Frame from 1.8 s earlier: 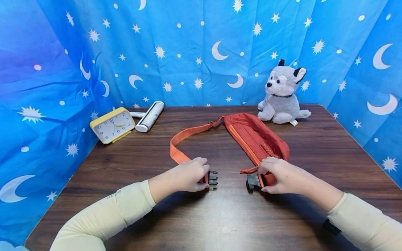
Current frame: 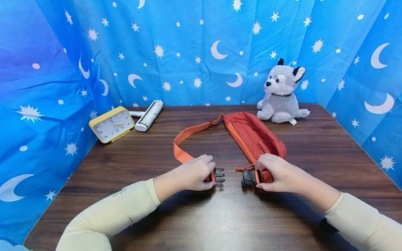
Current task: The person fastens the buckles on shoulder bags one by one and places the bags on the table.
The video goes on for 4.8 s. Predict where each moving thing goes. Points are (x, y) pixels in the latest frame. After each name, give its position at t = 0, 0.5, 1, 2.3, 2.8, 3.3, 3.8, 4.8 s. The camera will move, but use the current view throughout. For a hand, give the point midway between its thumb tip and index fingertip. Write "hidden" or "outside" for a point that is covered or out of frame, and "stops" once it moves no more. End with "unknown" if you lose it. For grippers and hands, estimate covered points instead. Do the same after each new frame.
left hand: (215, 177) (218, 177) (218, 176) (223, 178) (225, 178) stops
right hand: (259, 178) (258, 176) (255, 176) (251, 175) stops

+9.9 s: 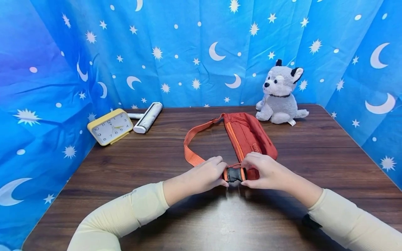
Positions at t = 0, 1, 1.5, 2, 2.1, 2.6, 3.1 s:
left hand: (230, 176) (230, 176) (226, 181) (225, 183) stops
right hand: (245, 176) (244, 176) (241, 179) (240, 182) stops

